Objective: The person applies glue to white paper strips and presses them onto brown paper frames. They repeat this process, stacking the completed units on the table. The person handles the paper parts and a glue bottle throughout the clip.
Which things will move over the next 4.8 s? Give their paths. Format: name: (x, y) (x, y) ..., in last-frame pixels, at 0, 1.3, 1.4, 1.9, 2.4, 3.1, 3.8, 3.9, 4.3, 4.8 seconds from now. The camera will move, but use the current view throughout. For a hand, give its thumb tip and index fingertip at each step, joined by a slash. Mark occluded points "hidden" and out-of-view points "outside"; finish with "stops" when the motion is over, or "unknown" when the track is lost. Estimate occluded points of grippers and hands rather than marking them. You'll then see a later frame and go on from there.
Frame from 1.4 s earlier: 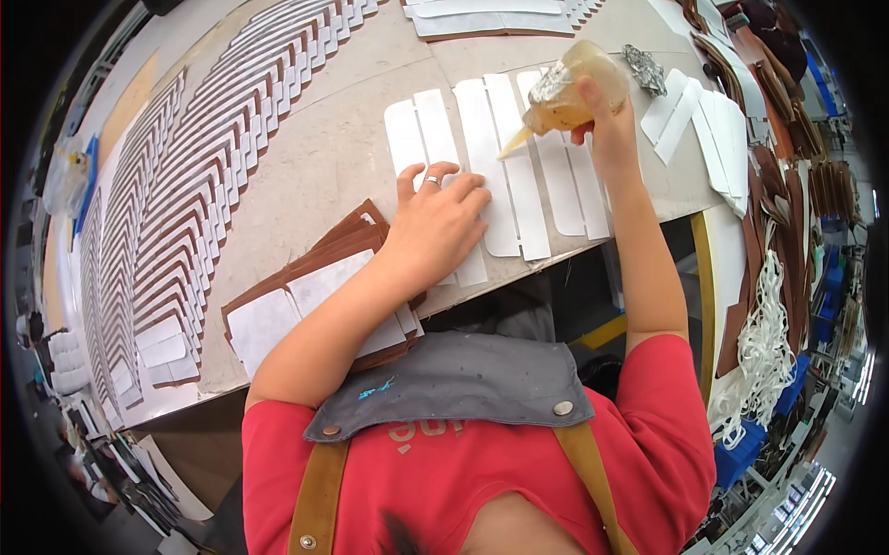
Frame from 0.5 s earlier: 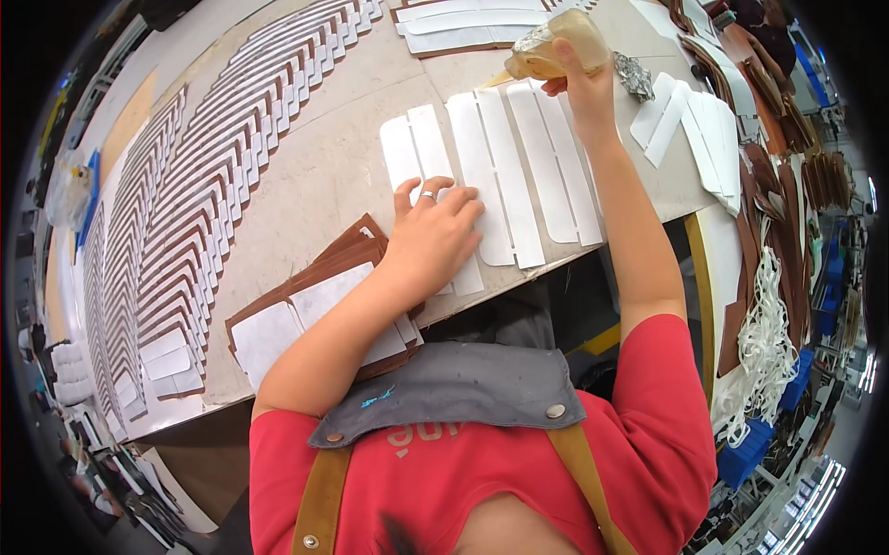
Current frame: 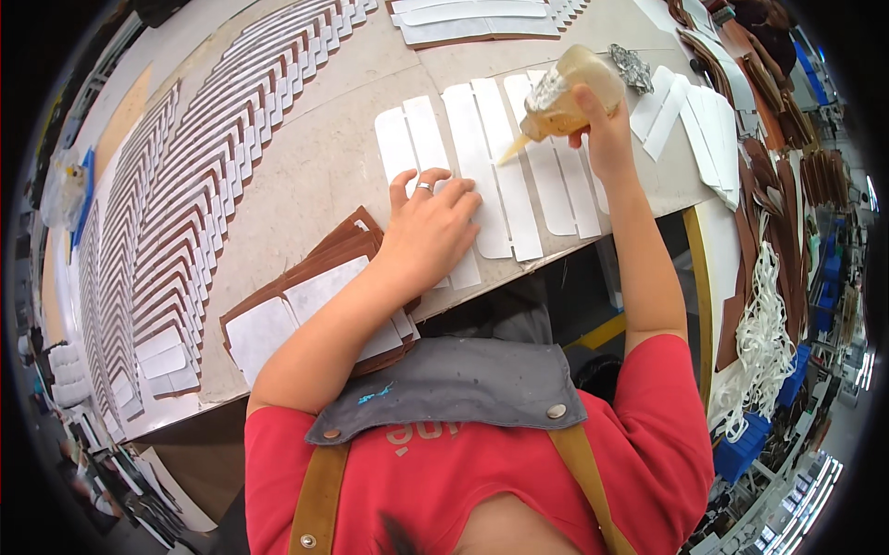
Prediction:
translucent glue bottle: (569, 94) (555, 44) (560, 46) (563, 47) (587, 86) (639, 114) (608, 64) (612, 78) (631, 146) (626, 55)
left hand: (466, 226)/(472, 203) (466, 226)/(470, 203) (468, 227)/(472, 204) (467, 226)/(471, 203) (465, 223)/(469, 201) (466, 213)/(463, 197) (523, 211)/(525, 187) stops
right hand: (577, 86)/(573, 79) (541, 53)/(574, 36) (549, 53)/(579, 37) (548, 52)/(580, 33) (589, 83)/(599, 74) (660, 117)/(637, 98) (612, 60)/(617, 55) (616, 73)/(621, 67) (642, 143)/(638, 121) (626, 58)/(632, 48)

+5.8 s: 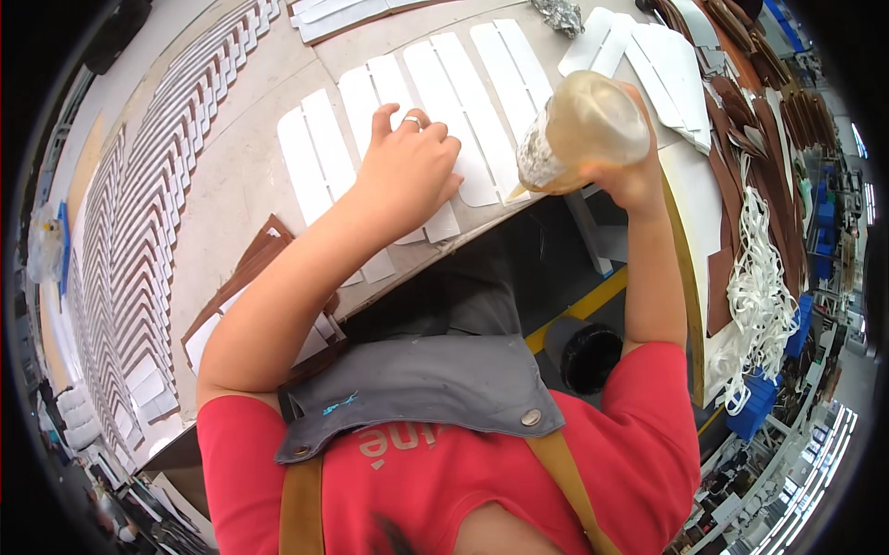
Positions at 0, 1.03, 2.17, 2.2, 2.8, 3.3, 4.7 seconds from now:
translucent glue bottle: (583, 133) outside (602, 114) (611, 107) outside (586, 22) (581, 4)
left hand: (447, 174)/(439, 157) (452, 177)/(445, 157) (449, 174)/(446, 144) (449, 172)/(446, 142) (504, 140)/(500, 118) stops
right hand: (574, 174)/(588, 84) outside (638, 88)/(609, 76) (650, 82)/(615, 70) outside (592, 15)/(590, 13) outside

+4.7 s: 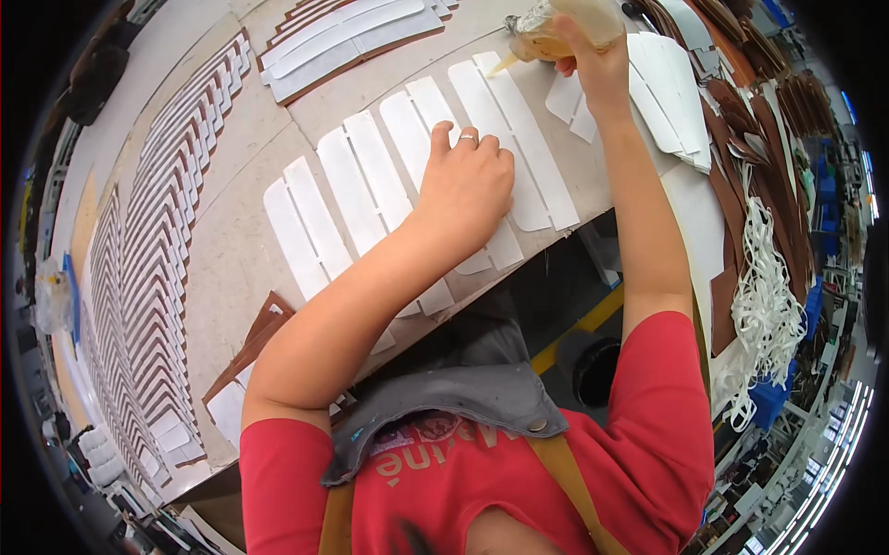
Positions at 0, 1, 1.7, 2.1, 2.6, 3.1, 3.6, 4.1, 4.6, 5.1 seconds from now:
translucent glue bottle: (565, 28) (663, 183) (560, 24) (581, 29) (627, 92) (694, 152) (623, 132) (588, 147) stops
white slotted paper strip: (320, 258) (320, 258) (320, 258) (320, 258) (320, 258) (320, 258) (320, 258) (326, 257) (217, 320) (262, 399)
left hand: (496, 196)/(486, 172) (494, 191)/(482, 167) (496, 194)/(485, 171) (497, 194)/(487, 170) (493, 191)/(484, 165) (499, 183)/(485, 156) (345, 342)/(326, 322) (347, 334)/(347, 329) (187, 410)/(170, 387) (247, 438)/(238, 439)
right hand: (558, 19)/(559, 19) (647, 218)/(680, 149) (544, 26)/(570, 5) (572, 26)/(590, 20) (632, 89)/(632, 85) (735, 151)/(700, 131) (614, 109)/(640, 93) (528, 132)/(537, 103) (283, 250)/(292, 202) (339, 378)/(315, 355)

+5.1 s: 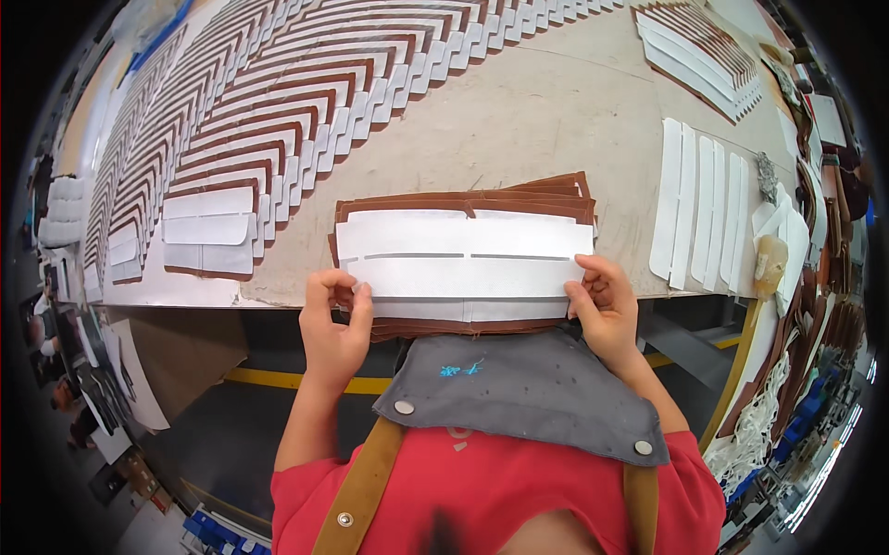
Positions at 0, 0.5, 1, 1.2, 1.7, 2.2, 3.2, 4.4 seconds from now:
white slotted paper strip: (467, 255) (464, 248) (473, 250) (464, 249) (463, 247) (463, 244) (479, 244) (650, 67)
brown frame with white lining: (468, 277) (468, 277) (468, 277) (468, 277) (468, 277) (468, 277) (468, 277) (662, 85)
left hand: (363, 288)/(351, 283) (367, 281)/(372, 252) (375, 282)/(378, 246) (359, 278)/(369, 246) (350, 270)/(361, 247) (438, 275)/(447, 248) (452, 282)/(457, 222) (563, 23)/outside
right hand: (568, 288)/(577, 254) (563, 280)/(561, 251) (566, 285)/(564, 254) (559, 282)/(556, 246) (595, 256)/(592, 234) (509, 216)/(512, 205) (525, 222)/(530, 209) (729, 107)/(727, 93)

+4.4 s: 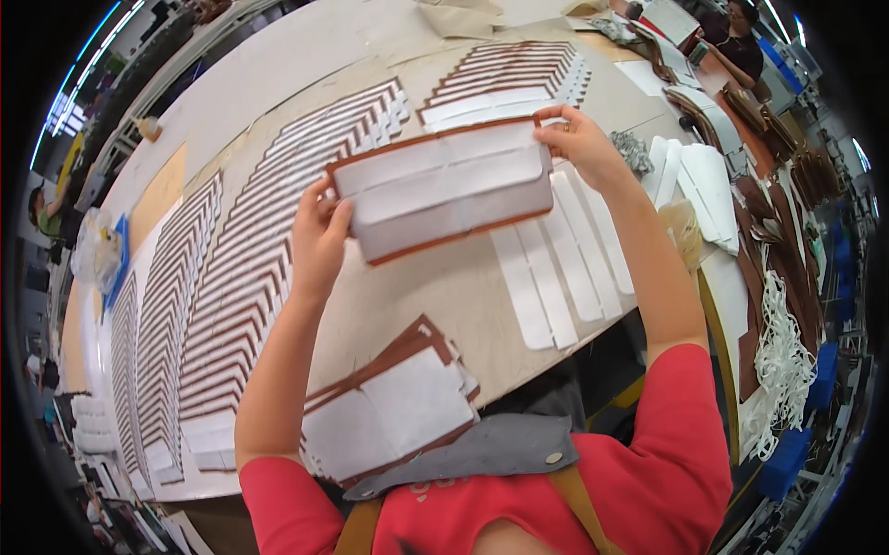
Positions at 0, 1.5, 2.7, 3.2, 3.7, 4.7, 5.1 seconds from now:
white slotted paper strip: (444, 168) (489, 125) (487, 117) stops
white slotted paper strip: (531, 277) (531, 277) (529, 260) (463, 278) (380, 388) (395, 400) (394, 403)
brown frame with white lining: (447, 189) (492, 139) (489, 129) stops
left hand: (348, 202)/(335, 180) (429, 143)/(426, 135) (529, 345)/(532, 335) (402, 318)/(402, 302) (313, 441)/(299, 437) (335, 449)/(329, 430) (333, 449)/(327, 430)
right hand: (536, 135)/(532, 120) (550, 94)/(559, 87) (623, 222)/(618, 209) (560, 255)/(566, 232) (473, 356)/(483, 312) (473, 375)/(455, 362) (469, 378)/(448, 361)

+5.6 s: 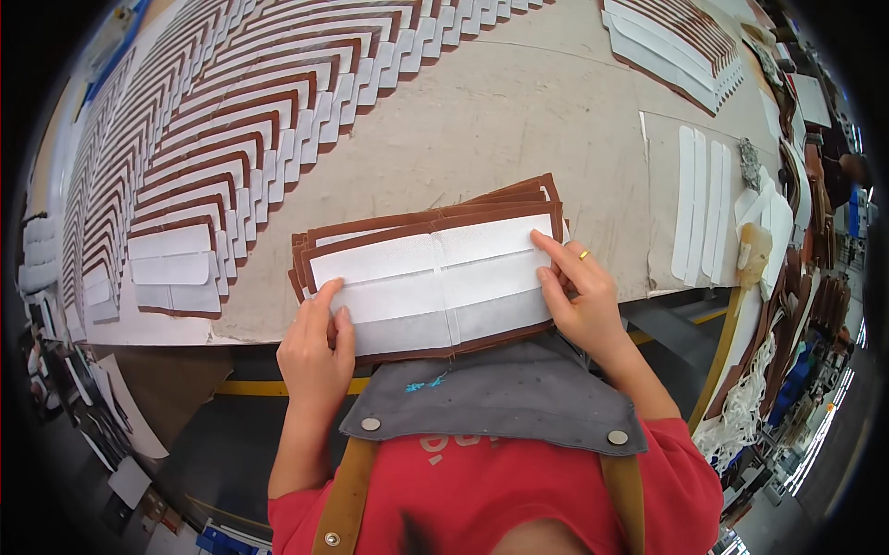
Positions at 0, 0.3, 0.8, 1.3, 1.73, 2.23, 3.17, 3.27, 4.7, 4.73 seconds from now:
white slotted paper strip: (438, 269) (438, 268) (436, 269) (436, 270) (433, 268) (438, 260) (485, 247) (503, 234) (640, 50) (639, 49)
brown frame with white lining: (443, 286) (443, 286) (443, 286) (443, 286) (443, 286) (443, 286) (488, 270) (507, 258) (642, 64) (642, 63)
left hand: (341, 312)/(339, 282) (364, 307)/(360, 281) (427, 302)/(437, 275) (425, 302)/(432, 282) (397, 300)/(392, 293) (355, 304)/(351, 282) (351, 245)/(319, 192) (366, 223)/(342, 169) (577, 9)/outside (579, 9)/outside
right hand: (548, 272)/(535, 239) (540, 234)/(539, 213) (463, 234)/(462, 223) (463, 237)/(463, 226) (445, 233)/(456, 201) (565, 185)/(556, 168) (603, 218)/(602, 212) (622, 211)/(619, 206) (693, 76)/(697, 70) (693, 76)/(696, 69)

